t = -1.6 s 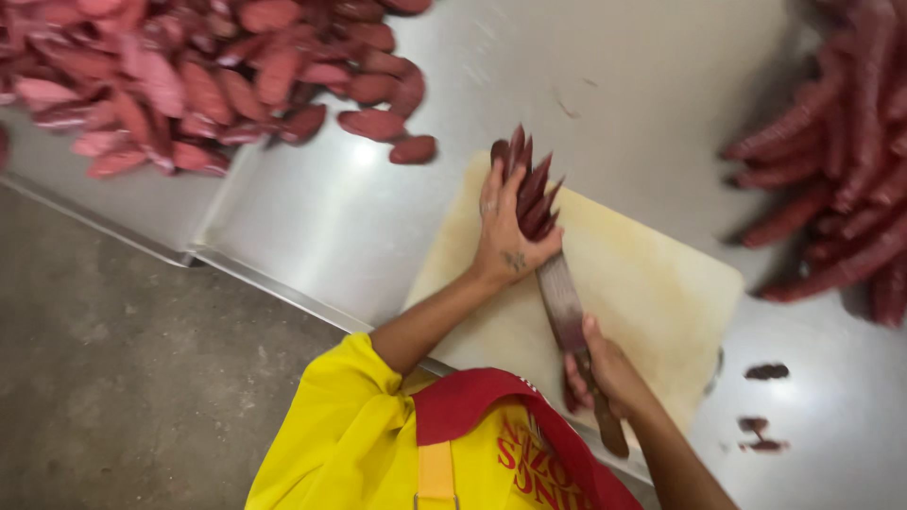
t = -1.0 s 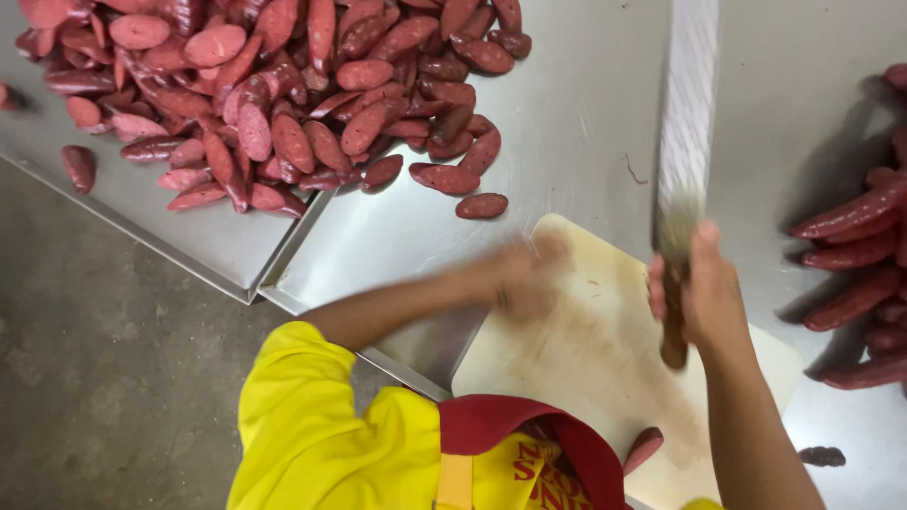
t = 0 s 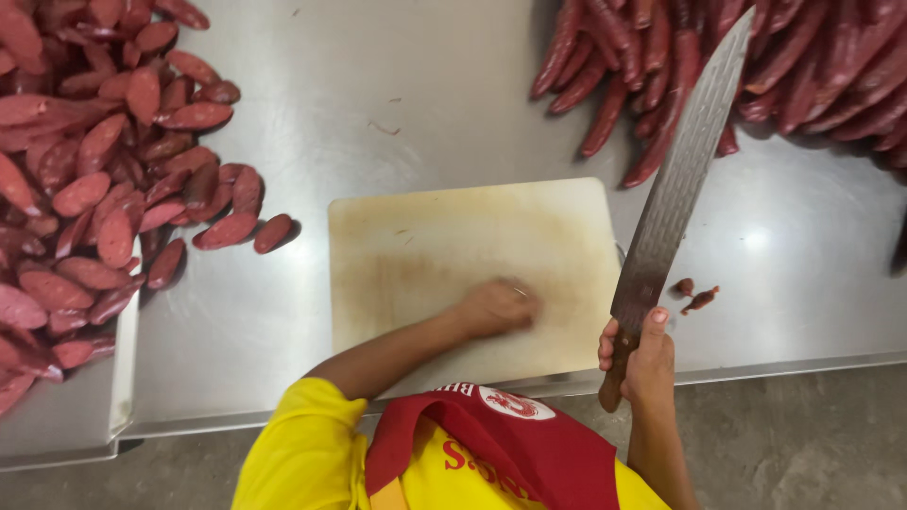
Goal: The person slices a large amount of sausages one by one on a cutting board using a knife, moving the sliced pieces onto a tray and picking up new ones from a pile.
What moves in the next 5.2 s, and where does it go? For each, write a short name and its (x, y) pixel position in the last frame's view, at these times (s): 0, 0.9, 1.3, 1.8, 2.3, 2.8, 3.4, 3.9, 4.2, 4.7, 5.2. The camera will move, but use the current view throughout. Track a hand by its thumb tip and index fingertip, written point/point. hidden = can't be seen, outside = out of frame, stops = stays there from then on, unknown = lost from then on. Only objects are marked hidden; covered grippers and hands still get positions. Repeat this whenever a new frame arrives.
large knife with wooden handle: (666, 213) (761, 231) (741, 246) (686, 238) (612, 316) (630, 352) (494, 288) (602, 363) (477, 283) (586, 359) (490, 292)
oval sausage slice: (522, 300) outside hidden hidden hidden hidden hidden hidden hidden hidden hidden
dark red sausage: hidden hidden outside (565, 161) (468, 280) (454, 283) (449, 282) (450, 280) (448, 282) (455, 285) (461, 281)
left hand: (526, 321)/(527, 312) outside outside (574, 169)/(552, 164) (505, 309)/(511, 282) (515, 310)/(511, 302) (510, 311)/(506, 301) (501, 309)/(497, 295) (498, 310)/(494, 297) (483, 308)/(477, 292) (469, 302)/(462, 289)
right hand: (669, 309)/(612, 330) (772, 295)/(719, 323) (749, 303)/(702, 324) (729, 303)/(683, 336) (681, 357)/(685, 394) (721, 395)/(752, 424) (567, 327)/(589, 343) (672, 398)/(692, 430) (541, 324)/(557, 334) (659, 394)/(675, 419) (560, 335)/(561, 333)

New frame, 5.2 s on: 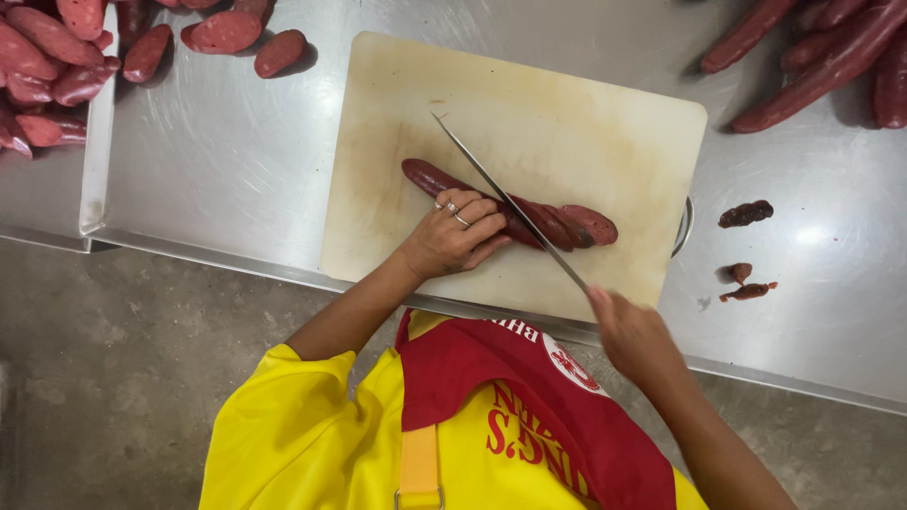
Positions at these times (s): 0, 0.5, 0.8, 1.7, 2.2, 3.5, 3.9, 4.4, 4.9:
large knife with wooden handle: (531, 227) (494, 196) (535, 234) (518, 227) (451, 161) (642, 261) (588, 284) (481, 173) outside
dark red sausage: (505, 213) (504, 205) (508, 206) (518, 204) (516, 199) (521, 208) (539, 206) (386, 42) hidden
left hand: (507, 239)/(504, 224) (503, 234)/(502, 218) (483, 217)/(479, 203) (460, 211)/(462, 197) (459, 210)/(461, 195) (461, 152)/(459, 132) (556, 224)/(507, 171) (445, 77)/(368, 5) outside
right hand: (596, 303)/(596, 297) (556, 258)/(562, 285) (594, 301)/(587, 284) (583, 297)/(595, 313) (509, 234)/(525, 260) (667, 318)/(642, 364) (632, 320)/(613, 360) (506, 163)/(510, 227) outside

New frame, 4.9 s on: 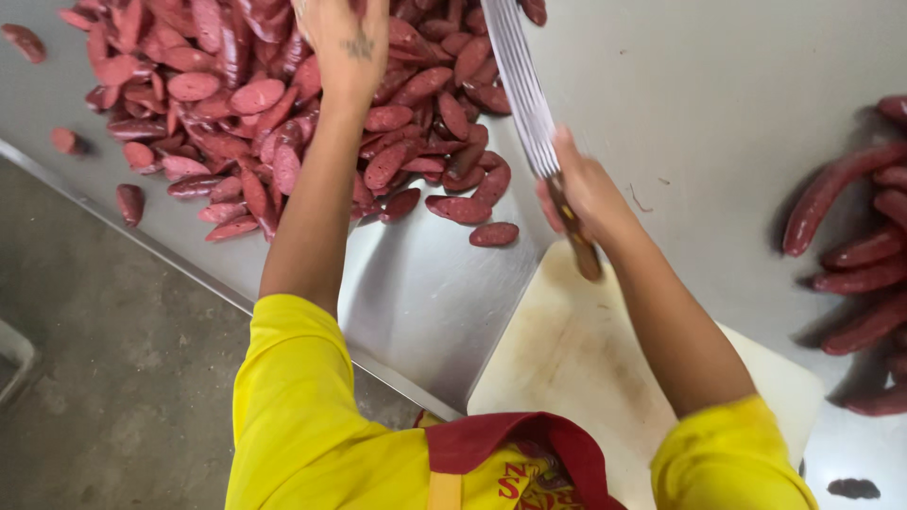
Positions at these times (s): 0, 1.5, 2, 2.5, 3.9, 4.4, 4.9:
large knife with wooden handle: (536, 127) (731, 429) (668, 482) (672, 491) (615, 471) outside outside
dark red sausage: (830, 180) (717, 400) (588, 392) (582, 394) (549, 397) (559, 394) (587, 407)
small dark sausage end piece: hidden hidden hidden hidden hidden (707, 479) outside
left hand: (382, 4)/outside (649, 390)/(651, 350) (572, 390)/(586, 372) (630, 458)/(633, 428) (598, 452)/(601, 416) (609, 454)/(605, 415) (633, 461)/(639, 445)
right hand: (566, 126)/(546, 189) outside outside outside outside outside outside

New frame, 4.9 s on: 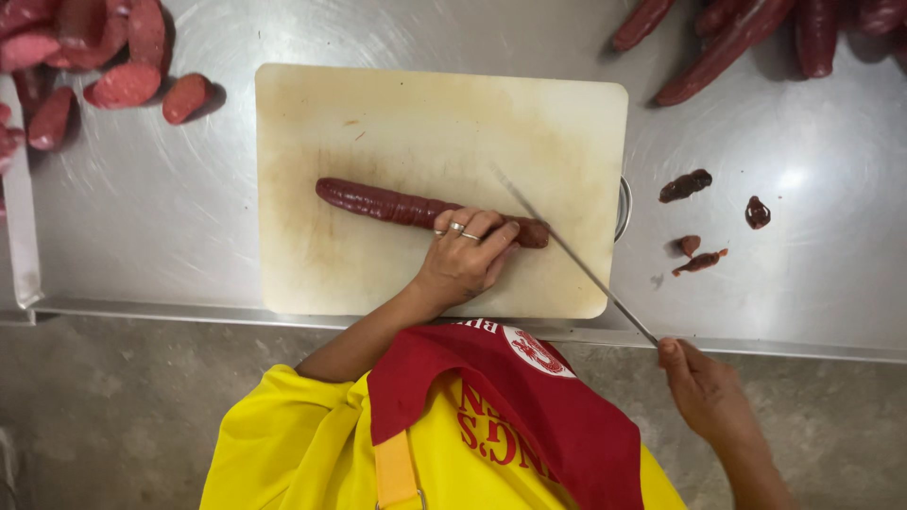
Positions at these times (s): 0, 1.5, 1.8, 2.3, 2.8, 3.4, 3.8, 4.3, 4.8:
large knife with wooden handle: (595, 279) (448, 182) (585, 282) (441, 175) (523, 237) (568, 265) (414, 163) (487, 219) (506, 244)
dark red sausage: (429, 214) (432, 210) (439, 206) (441, 201) (445, 199) (458, 196) (464, 190) (463, 190) (473, 191)
left hand: (510, 243)/(508, 224) (496, 249)/(494, 240) (485, 239)/(477, 228) (479, 238)/(477, 224) (466, 231)/(456, 214) (447, 220)/(442, 206) (439, 222)/(441, 208) (428, 220)/(423, 206) (414, 215)/(409, 202)
right hand: (667, 338)/(664, 365) (528, 235)/(541, 250) (677, 346)/(691, 365) (514, 229)/(527, 244) (602, 299)/(599, 284) (653, 322)/(674, 345) (488, 210)/(505, 234) (561, 268)/(573, 278) (583, 298)/(599, 311)

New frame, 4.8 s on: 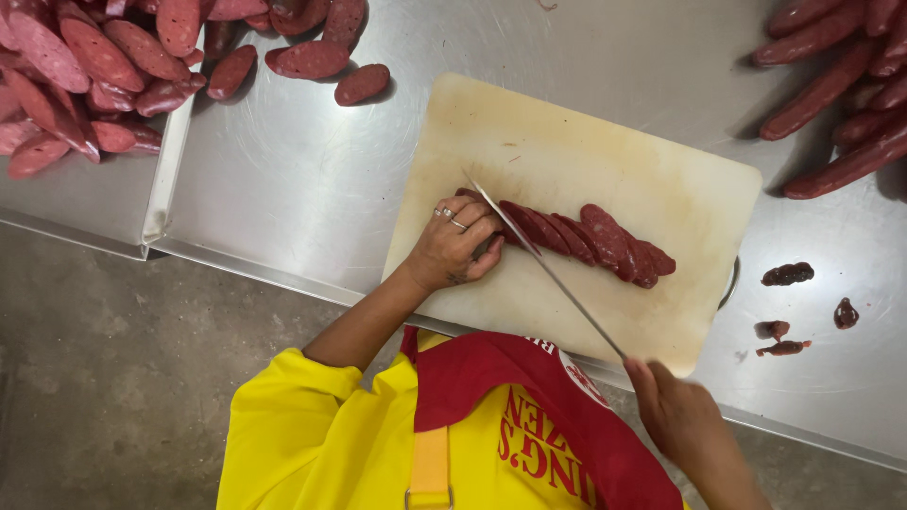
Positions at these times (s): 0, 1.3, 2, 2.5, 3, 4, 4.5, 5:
large knife with wooden handle: (564, 290) (474, 190) (647, 323) (565, 293) outside (749, 323) (782, 300) (823, 302)
dark red sausage: (564, 235) (564, 237) (571, 229) (506, 175) hidden hidden hidden hidden
oval sausage slice: hidden hidden hidden (563, 234) (373, 97) hidden hidden hidden
left hand: (495, 240)/(499, 228) (484, 236)/(483, 222) (539, 184)/(536, 165) (550, 196)/(492, 147) outside outside outside outside
right hand: (633, 364)/(641, 380) (523, 249)/(533, 281) (684, 357)/(654, 402) (593, 295)/(581, 348) outside/(396, 65) (729, 386)/(667, 380) (778, 375)/(718, 369) (798, 377)/(732, 366)

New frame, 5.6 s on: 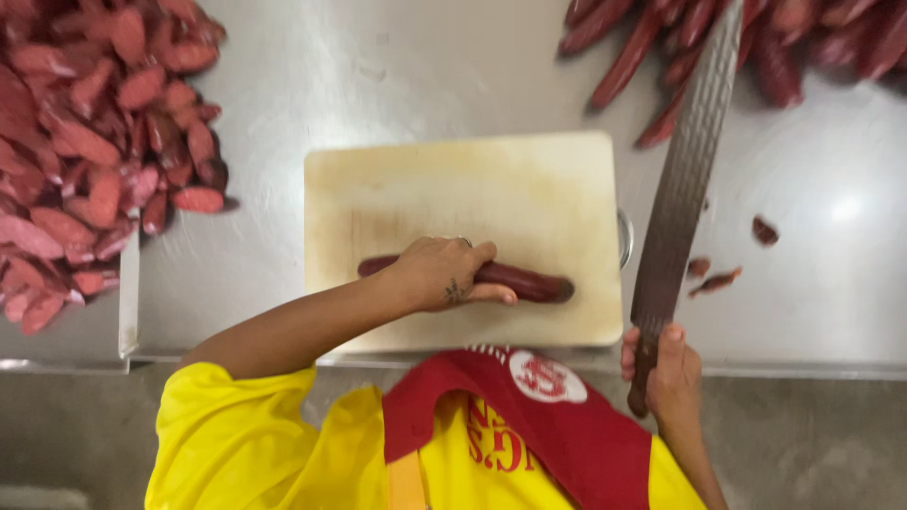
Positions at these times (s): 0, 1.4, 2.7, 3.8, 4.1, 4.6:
large knife with wooden handle: (676, 205) (520, 252) (577, 299) (512, 276) (529, 339) (529, 318)
dark red sausage: (465, 275) (440, 274) (449, 263) (420, 276) (410, 278) (410, 280)
reddish-brown sausage trimming: hidden (555, 270) (580, 244) (605, 270) stops
left hand: (505, 301)/(479, 264) (515, 299)/(512, 267) (513, 289)/(510, 253) (504, 291)/(493, 269) (500, 297)/(492, 263) (499, 298)/(490, 261)
right hand: (680, 329)/(634, 342) (551, 349)/(568, 362) (605, 380)/(589, 423) (535, 369)/(556, 378) (530, 428)/(544, 443) (510, 407)/(520, 419)

